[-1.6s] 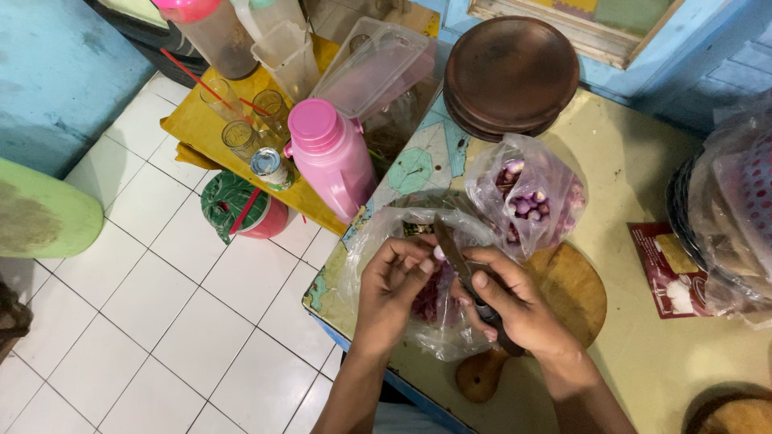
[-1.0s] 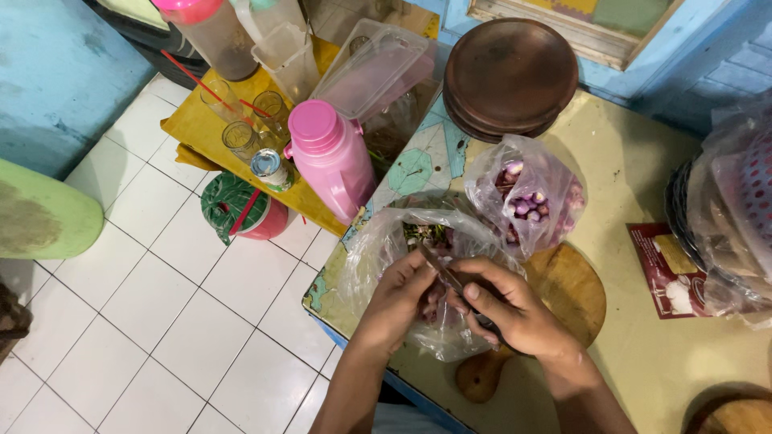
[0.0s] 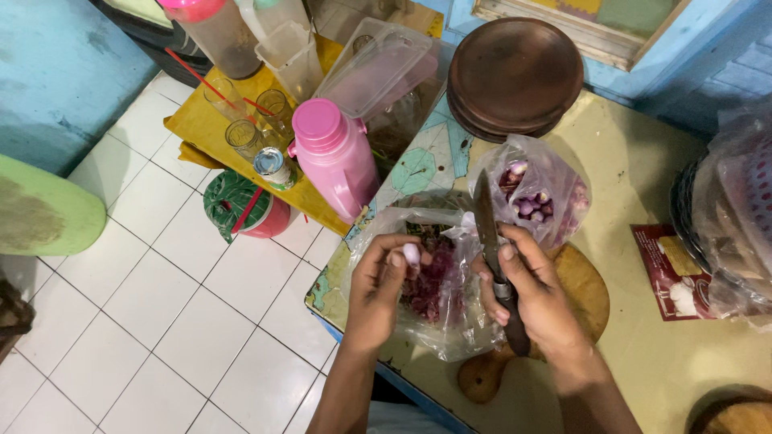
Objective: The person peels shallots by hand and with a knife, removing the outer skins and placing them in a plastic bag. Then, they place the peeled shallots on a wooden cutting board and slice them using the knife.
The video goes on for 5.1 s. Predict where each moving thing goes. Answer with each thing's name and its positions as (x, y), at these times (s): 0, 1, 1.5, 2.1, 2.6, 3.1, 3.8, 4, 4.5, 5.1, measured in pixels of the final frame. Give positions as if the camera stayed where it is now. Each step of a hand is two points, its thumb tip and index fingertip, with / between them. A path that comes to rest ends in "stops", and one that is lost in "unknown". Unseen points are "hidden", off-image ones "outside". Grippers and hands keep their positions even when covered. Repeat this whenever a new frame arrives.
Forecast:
knife with dark handle: (497, 263) (473, 277) (466, 280) (467, 281) (470, 280) (469, 286) (515, 259) (599, 244) (675, 250) (642, 224)
small pale shallot: (411, 253) (421, 255) (439, 253) (439, 255) (438, 255) (437, 258) (430, 251) (460, 228) hidden hidden
plastic bag of whole shallots: (531, 198) (531, 198) (531, 198) (531, 198) (531, 198) (531, 198) (531, 198) (531, 198) (548, 203) (560, 203)
left hand: (404, 252)/(418, 241) (429, 267)/(418, 244) (437, 266)/(437, 249) (440, 269)/(434, 254) (436, 262)/(440, 250) (431, 265)/(441, 258) (429, 256)/(433, 243) (457, 239)/(458, 214) (553, 169)/(541, 166) (550, 205)/(538, 200)
right hand: (508, 253)/(488, 231) (482, 275)/(461, 255) (471, 294)/(458, 252) (471, 295)/(459, 251) (469, 299)/(459, 254) (480, 291)/(457, 256) (524, 269)/(508, 235) (619, 243)/(598, 211) (703, 253)/(666, 209) (609, 220)/(661, 177)

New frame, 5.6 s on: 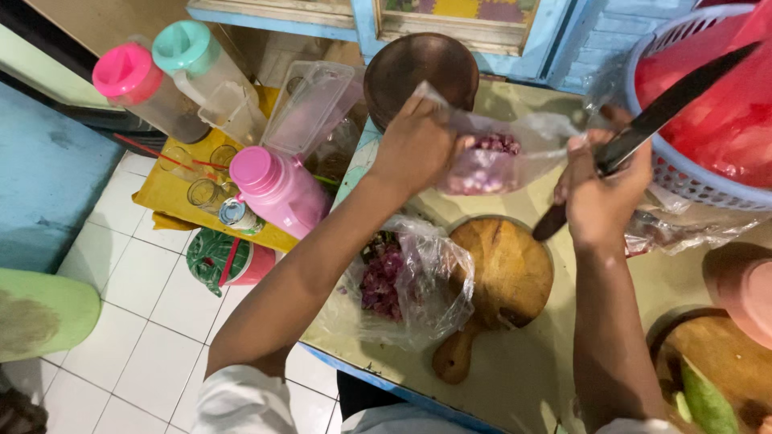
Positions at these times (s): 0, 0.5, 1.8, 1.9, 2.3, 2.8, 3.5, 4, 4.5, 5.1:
knife with dark handle: (633, 135) (561, 188) (531, 192) (536, 192) (538, 188) (534, 208) (438, 249) (454, 244) (472, 260) (534, 318)
plastic bag of whole shallots: (492, 153) (483, 179) (484, 188) (484, 187) (489, 186) (474, 188) stops
purple shallot: hidden hidden hidden hidden hidden (440, 225) (413, 249) (428, 254) (439, 267) (486, 280)
left hand: (461, 147)/(434, 151) (428, 206)/(430, 201) (446, 216)/(458, 197) (438, 223)/(447, 210) (448, 208)/(453, 183) (430, 225)/(443, 219) (395, 258)/(392, 254) (377, 265)/(376, 256) (428, 294)/(412, 262) (486, 287)/(484, 266)
right hand: (576, 140)/(607, 116) (532, 202)/(544, 160) (516, 213)/(531, 173) (517, 206)/(532, 169) (519, 207)/(535, 169) (495, 224)/(507, 208) (413, 265)/(420, 231) (415, 272)/(427, 248) (450, 269)/(445, 261) (538, 347)/(539, 324)

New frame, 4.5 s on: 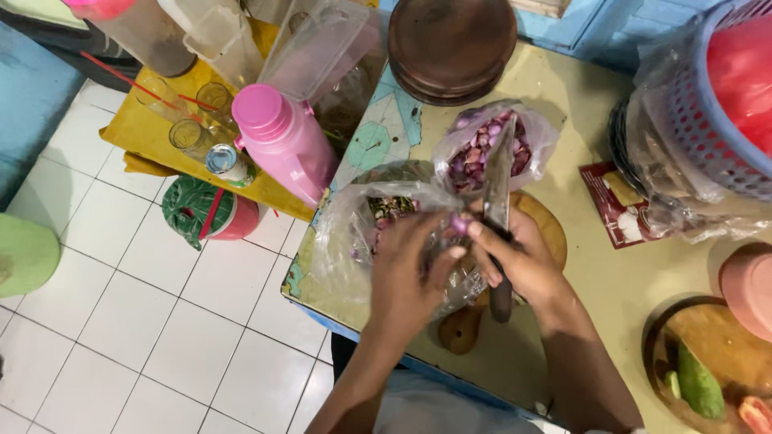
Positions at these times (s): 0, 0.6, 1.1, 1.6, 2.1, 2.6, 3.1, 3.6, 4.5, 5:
knife with dark handle: (497, 217) (543, 280) (518, 277) (518, 271) (518, 271) (513, 254) (545, 268) (564, 292) (558, 301) (569, 317)
purple shallot: (460, 223) (502, 240) (502, 236) (502, 235) (501, 233) (494, 240) (496, 246) (496, 247) (497, 249) hidden
left hand: (453, 249)/(439, 215) (502, 247)/(502, 225) (504, 244)/(502, 224) (504, 242)/(500, 225) (501, 240)/(501, 222) (493, 247)/(492, 228) (503, 252)/(495, 229) (532, 250)/(543, 232) (387, 223)/(382, 215) (477, 250)/(479, 236)
right hand: (473, 225)/(466, 217) (545, 308)/(547, 286) (520, 319)/(529, 276) (518, 315)/(526, 272) (530, 320)/(527, 269) (528, 295)/(510, 250) (546, 282)/(548, 251) (564, 300)/(570, 272) (542, 298)/(537, 305) (554, 308)/(549, 300)

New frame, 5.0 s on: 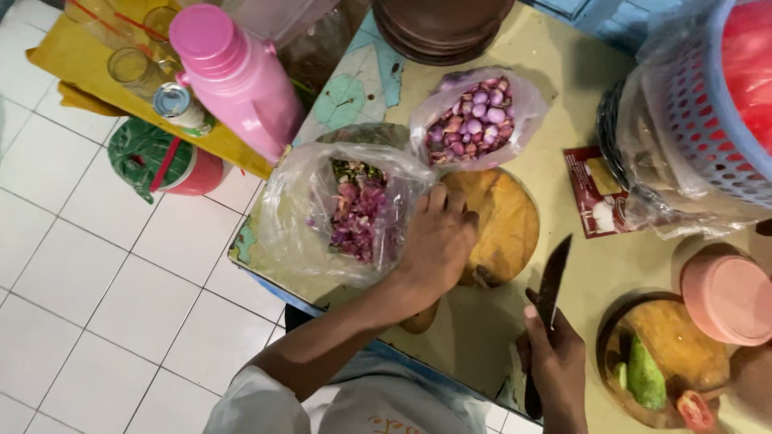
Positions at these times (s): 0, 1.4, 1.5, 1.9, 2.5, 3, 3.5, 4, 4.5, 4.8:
knife with dark handle: (544, 323) (423, 226) (415, 219) (408, 233) (415, 232) (433, 224) (425, 239) (413, 232) (429, 242) (414, 234)
purple shallot: hidden (392, 200) (377, 198) (384, 199) (391, 196) (408, 205) (403, 204) stops
left hand: (461, 243)/(466, 229) (378, 212)/(390, 185) (365, 210)/(374, 183) (381, 214)/(386, 183) (376, 205)/(395, 184) (399, 218)/(417, 190) (391, 221)/(407, 189) (403, 220)/(403, 190) stops
right hand: (530, 312)/(526, 303) (433, 236)/(422, 222) (416, 232)/(413, 213) (414, 248)/(410, 201) (420, 242)/(418, 200) (435, 243)/(431, 203) (432, 250)/(434, 207) (425, 245)/(419, 208) (429, 255)/(432, 201) (419, 250)/(413, 205)

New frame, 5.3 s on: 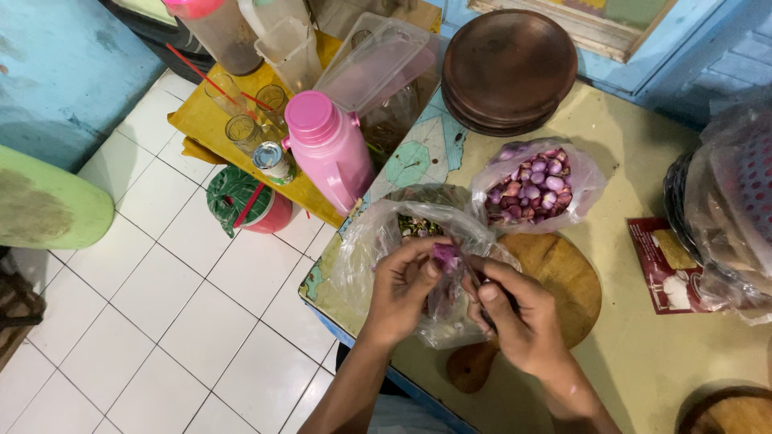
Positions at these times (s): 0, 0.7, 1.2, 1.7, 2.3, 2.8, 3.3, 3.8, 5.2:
knife with dark handle: (475, 277) (454, 270) (451, 289) (457, 278) (467, 273) (453, 282) (456, 280) (472, 274) (461, 277)
purple shallot: (445, 256) (398, 234) (420, 253) (423, 260) (416, 250) (428, 250) (430, 251) (421, 254) (439, 248)
left hand: (441, 267)/(449, 242) (394, 241)/(395, 225) (420, 264)/(420, 240) (428, 269)/(425, 249) (407, 256)/(416, 240) (415, 259)/(423, 240) (420, 263)/(435, 248) (407, 252)/(420, 238) (432, 261)/(426, 249)
right hand: (485, 287)/(465, 264) (461, 281)/(453, 255) (450, 301)/(449, 256) (461, 290)/(454, 255) (466, 261)/(457, 275) (453, 295)/(450, 251) (456, 290)/(451, 259) (472, 261)/(461, 264) (461, 288)/(461, 245)

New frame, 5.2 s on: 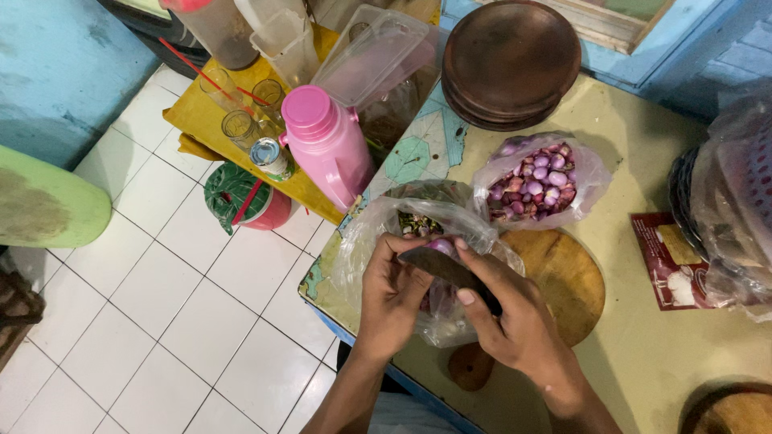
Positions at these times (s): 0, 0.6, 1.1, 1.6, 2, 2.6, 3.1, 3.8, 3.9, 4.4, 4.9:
knife with dark handle: (463, 278) (463, 277) (495, 276) (455, 291) (457, 281) (483, 274) (481, 267) (450, 279) (451, 283) (437, 279) (455, 277)
purple shallot: (440, 248) (441, 248) (432, 261) (423, 253) (431, 254) (417, 264) (414, 251) (430, 254) (433, 254) (427, 251) (427, 271)
left hand: (433, 262)/(426, 249) (435, 268)/(427, 256) (421, 263)/(422, 249) (412, 262)/(417, 242) (424, 268)/(430, 246) (400, 260)/(415, 246) (396, 249)/(412, 241) (425, 267)/(426, 247) (425, 267)/(428, 247) (421, 266)/(425, 244) (416, 266)/(437, 252)
right hand: (463, 290)/(462, 246) (466, 290)/(461, 250) (504, 265)/(485, 279) (456, 302)/(455, 258) (460, 296)/(457, 250) (485, 253)/(472, 275) (462, 272)/(464, 237) (455, 297)/(450, 257) (454, 296)/(450, 257) (441, 297)/(436, 255) (458, 292)/(450, 263)

